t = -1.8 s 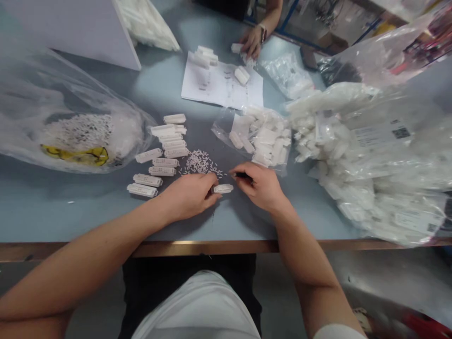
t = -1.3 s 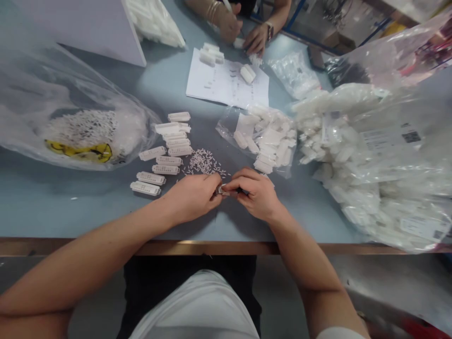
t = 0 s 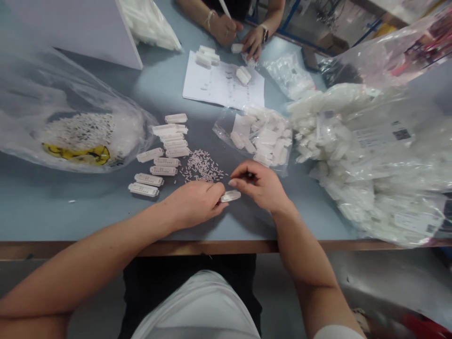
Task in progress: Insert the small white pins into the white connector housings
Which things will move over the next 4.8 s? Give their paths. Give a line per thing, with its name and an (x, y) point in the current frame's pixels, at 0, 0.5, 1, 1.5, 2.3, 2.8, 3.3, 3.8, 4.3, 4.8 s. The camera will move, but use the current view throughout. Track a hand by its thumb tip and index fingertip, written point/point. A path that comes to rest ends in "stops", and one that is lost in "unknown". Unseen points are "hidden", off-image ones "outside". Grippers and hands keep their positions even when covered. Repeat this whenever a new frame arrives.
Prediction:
white connector housing: (230, 196) (228, 198) (224, 182) (223, 179) (226, 183) (227, 185) (230, 208) (227, 194) (222, 179) (222, 181)
left hand: (223, 203)/(216, 199) (220, 203)/(216, 198) (219, 188)/(214, 182) (219, 187)/(213, 181) (221, 190)/(216, 186) (220, 193)/(215, 189) (222, 212)/(216, 210) (222, 200)/(216, 194) (218, 186)/(211, 181) (219, 189)/(212, 183)
right hand: (230, 182)/(232, 180) (236, 175)/(230, 174) (244, 174)/(238, 173) (237, 180)/(236, 179) (236, 184)/(238, 180) (236, 182)/(233, 171) (231, 176)/(225, 176) (239, 178)/(234, 174) (238, 179)/(236, 178) (237, 181)/(231, 181)

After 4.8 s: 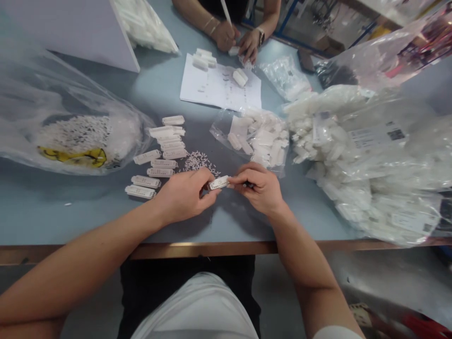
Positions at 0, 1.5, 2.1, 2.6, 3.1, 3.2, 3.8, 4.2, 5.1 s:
white connector housing: (219, 183) (227, 195) (227, 191) (229, 189) (221, 193) stops
left hand: (216, 190)/(209, 185) (223, 203)/(216, 200) (218, 196)/(217, 191) (217, 196)/(219, 191) (216, 197)/(210, 191) stops
right hand: (233, 182)/(228, 183) (231, 194)/(229, 192) (226, 192)/(224, 191) (219, 196)/(222, 191) unknown

